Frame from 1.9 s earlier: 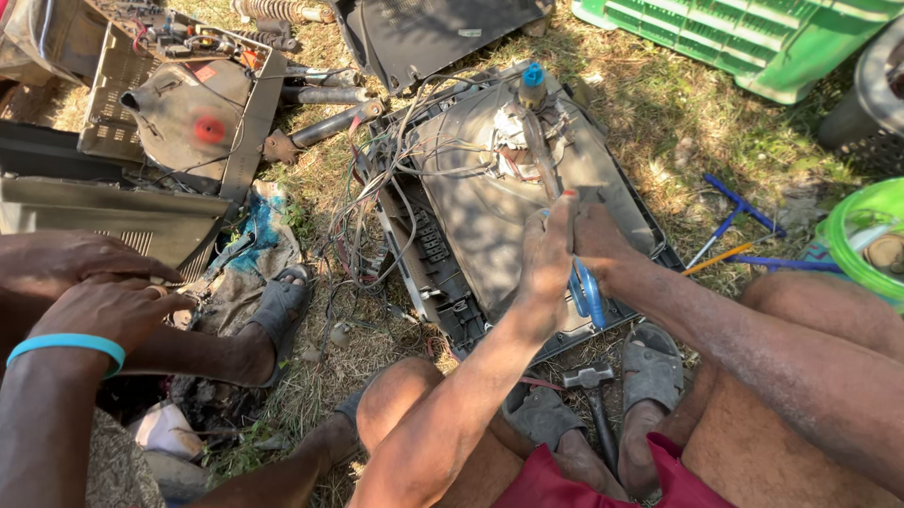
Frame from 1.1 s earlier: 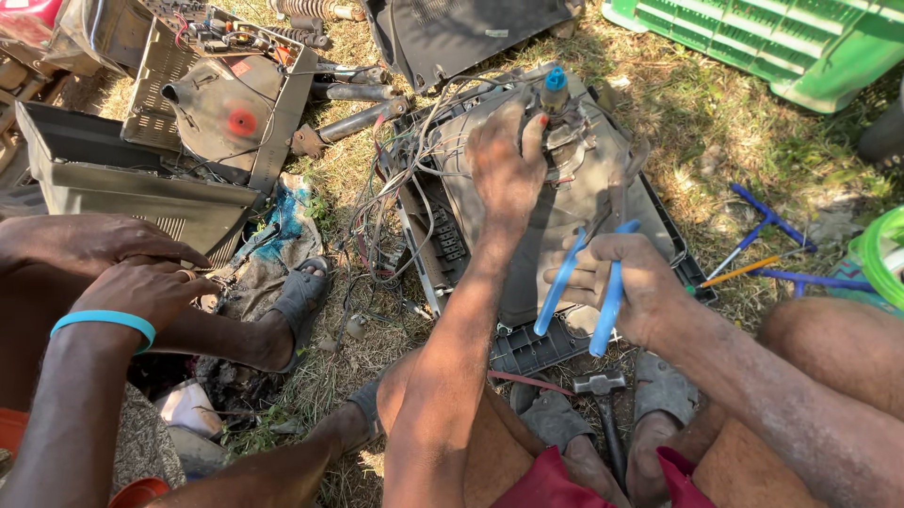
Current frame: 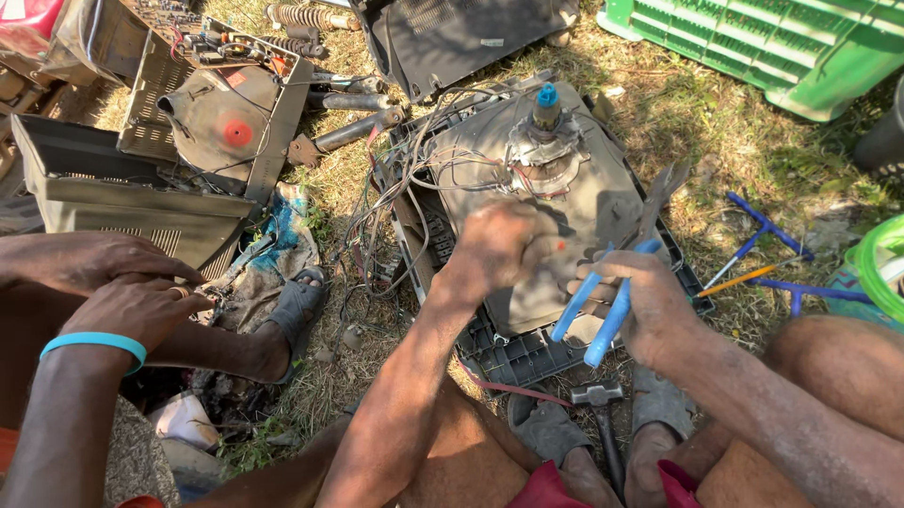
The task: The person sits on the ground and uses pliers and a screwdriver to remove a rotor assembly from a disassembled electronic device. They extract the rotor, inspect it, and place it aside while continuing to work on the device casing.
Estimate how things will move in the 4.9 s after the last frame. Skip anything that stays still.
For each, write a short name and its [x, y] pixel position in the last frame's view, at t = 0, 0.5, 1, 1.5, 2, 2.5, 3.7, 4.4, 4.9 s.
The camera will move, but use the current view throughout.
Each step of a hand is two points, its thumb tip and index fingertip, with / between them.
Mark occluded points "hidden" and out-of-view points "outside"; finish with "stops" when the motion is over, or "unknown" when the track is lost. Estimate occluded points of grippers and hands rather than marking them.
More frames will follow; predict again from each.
blue-handled pliers: [629, 257] [597, 259] [607, 245] [605, 243] [602, 239] [607, 227] [565, 208] [587, 305] [603, 291]
left hand: [562, 245]/[552, 236] [551, 132]/[532, 99] [528, 140]/[520, 114] [565, 136]/[537, 93] [517, 142]/[504, 119] [599, 185]/[600, 209] [546, 130]/[533, 161] [574, 125]/[547, 95] [566, 126]/[548, 98]
right hand: [600, 262]/[594, 257] [581, 267]/[569, 269] [584, 261]/[586, 247] [584, 262]/[584, 246] [581, 256]/[585, 248] [581, 245]/[585, 245] [580, 221]/[545, 219] [569, 321]/[560, 299] [587, 312]/[569, 281]

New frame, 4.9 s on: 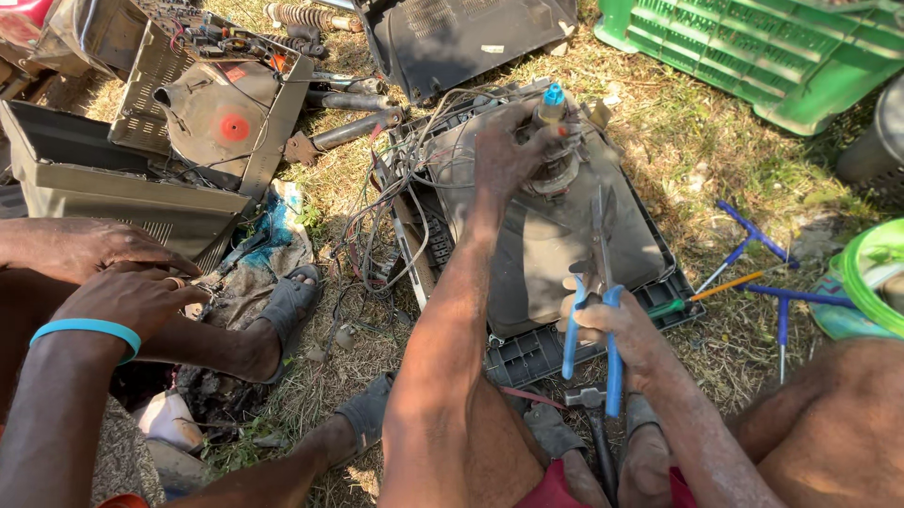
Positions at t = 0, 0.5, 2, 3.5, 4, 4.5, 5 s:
blue-handled pliers: [597, 294] [588, 240] [598, 229] [608, 226] [608, 219] [575, 230] [593, 323]
left hand: [565, 131]/[547, 103] [535, 129]/[531, 99] [531, 135]/[534, 104] [586, 187]/[593, 205] [596, 189]/[598, 206] [589, 179]/[567, 193] [541, 143]/[515, 111]
right hand: [581, 314]/[564, 284] [573, 254]/[576, 252] [578, 230]/[576, 237] [590, 239]/[593, 242] [596, 229]/[603, 236] [566, 223]/[542, 224] [585, 304]/[547, 290]

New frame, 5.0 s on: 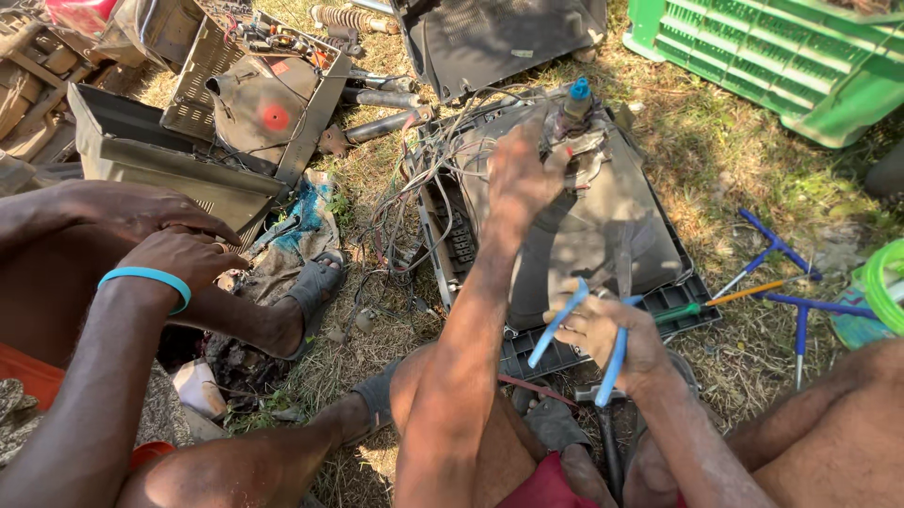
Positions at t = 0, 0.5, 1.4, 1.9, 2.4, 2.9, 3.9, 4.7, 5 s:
blue-handled pliers: [607, 313] [617, 351] [618, 342] stops
thin dark magnet rings: hidden hidden hidden hidden [616, 96] [654, 110] [619, 138] [631, 145] [618, 163]
left hand: [566, 142]/[542, 111] [560, 132]/[562, 98] [554, 116]/[563, 96] [558, 129]/[564, 91] [549, 98]/[559, 90] [552, 127]/[550, 113] [559, 137]/[553, 151] [553, 101]/[549, 115] [548, 105]/[547, 104]
right hand: [601, 300]/[564, 286] [609, 342]/[619, 350] [596, 135]/[596, 114] [594, 130]/[586, 113] [614, 93]/[611, 89] [670, 81]/[655, 81] [592, 117]/[594, 128] [614, 110]/[610, 130] [598, 128]/[594, 144]

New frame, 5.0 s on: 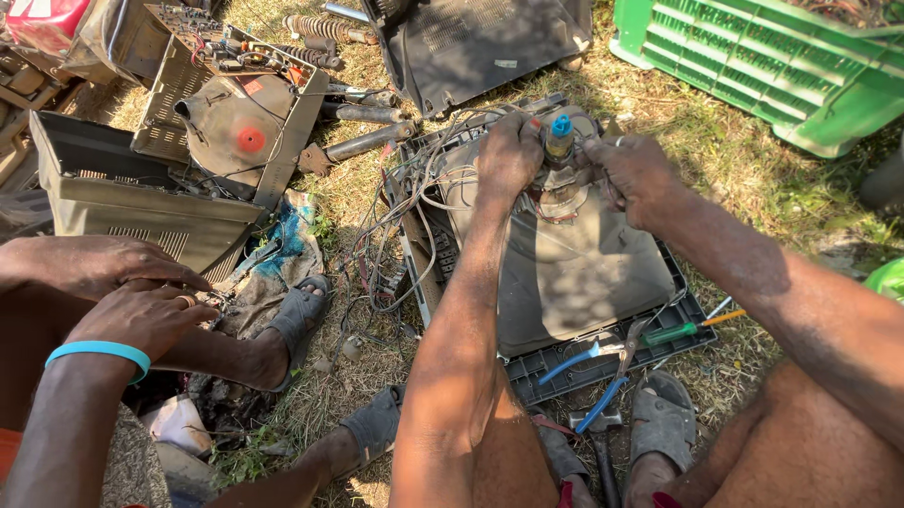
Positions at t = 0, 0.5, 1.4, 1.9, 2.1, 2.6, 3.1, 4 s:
thin dark magnet rings: [607, 181] [599, 154] [582, 103] [608, 94] [585, 98] [588, 189] hidden hidden
left hand: [533, 122]/[532, 119] [537, 136]/[544, 121] [531, 127]/[537, 126] [521, 92]/[531, 95] [536, 111]/[538, 93] [550, 134]/[576, 142] [708, 256]/[722, 232] [538, 147]/[526, 129]
right hand: [585, 146]/[582, 161] [567, 154]/[566, 162] [581, 136]/[574, 147] [618, 123]/[629, 154] [604, 137]/[609, 166] [615, 131]/[585, 169] [715, 229]/[699, 220] [586, 147]/[581, 134]

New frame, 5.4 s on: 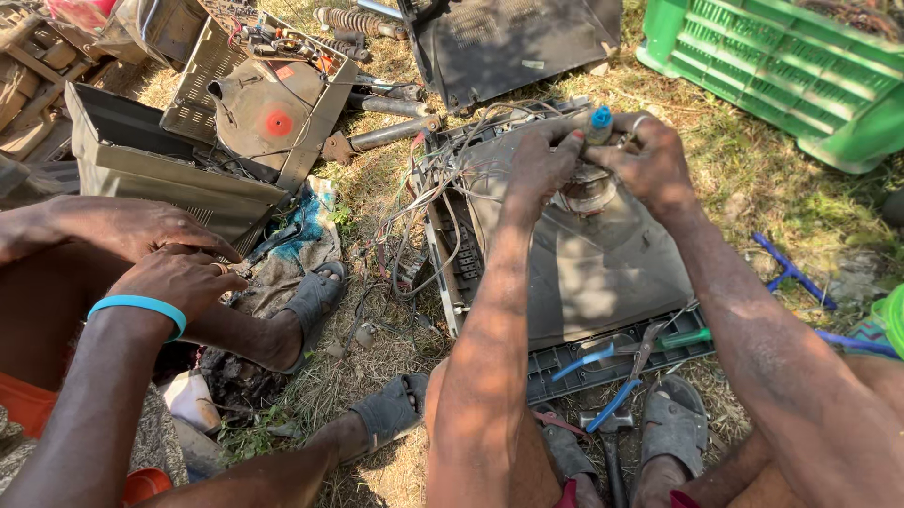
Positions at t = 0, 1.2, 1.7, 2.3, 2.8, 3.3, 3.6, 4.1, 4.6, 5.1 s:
green-handled screwdriver with orange shaft: [695, 336] [695, 336] [695, 336] [695, 336] [695, 336] [695, 336] [742, 323] [842, 287] [725, 301] [723, 308]
left hand: [576, 134]/[576, 126] [566, 158]/[571, 132] [566, 161]/[572, 137] [567, 184]/[555, 145] [598, 183]/[582, 123] [602, 153]/[583, 126] [602, 158]/[582, 118] [598, 152]/[576, 119] [599, 170]/[576, 128] [610, 171]/[576, 134]
right hand: [592, 154]/[597, 128] [606, 144]/[602, 141] [602, 166]/[606, 134] [621, 171]/[619, 137] [620, 163]/[614, 143] [716, 284]/[709, 288] [665, 338]/[680, 333] [714, 322]/[752, 308] [660, 362]/[664, 331] [671, 370]/[671, 336]

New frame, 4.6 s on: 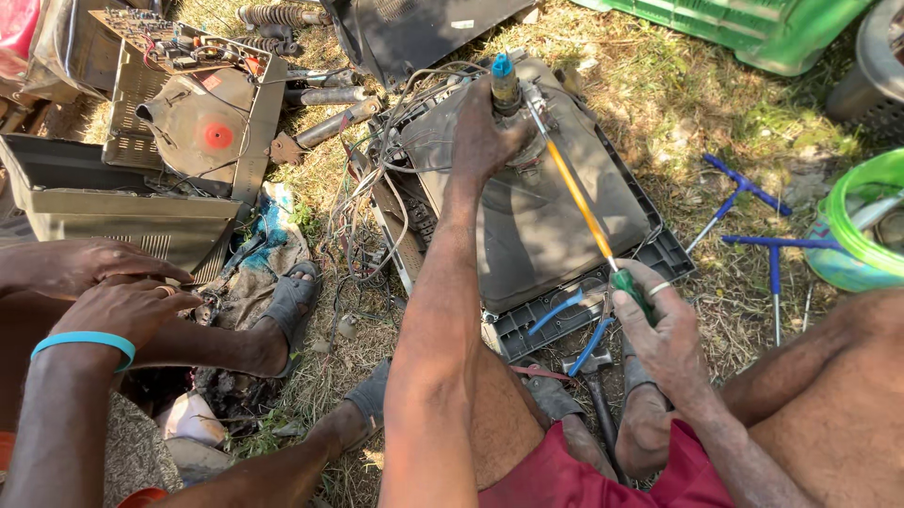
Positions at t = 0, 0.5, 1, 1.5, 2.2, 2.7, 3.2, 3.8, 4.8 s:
green-handled screwdriver with orange shaft: [593, 226] [595, 232] [601, 226] [608, 206] [602, 203] [598, 204] [618, 232] [626, 282] [590, 252]
left hand: [537, 119]/[506, 81] [547, 117]/[508, 86] [534, 118]/[506, 76] [538, 118]/[511, 80] [545, 114]/[513, 81] [532, 118]/[510, 80] [535, 113]/[509, 85] [514, 123]/[468, 102] [577, 182]/[588, 174]
right hand: [620, 296]/[621, 265] [631, 301]/[629, 269] [674, 301]/[643, 271] [672, 293]/[647, 276] [680, 287]/[643, 267] [650, 292]/[664, 255] [643, 289]/[641, 255] [652, 272]/[650, 247] [660, 279]/[630, 287]

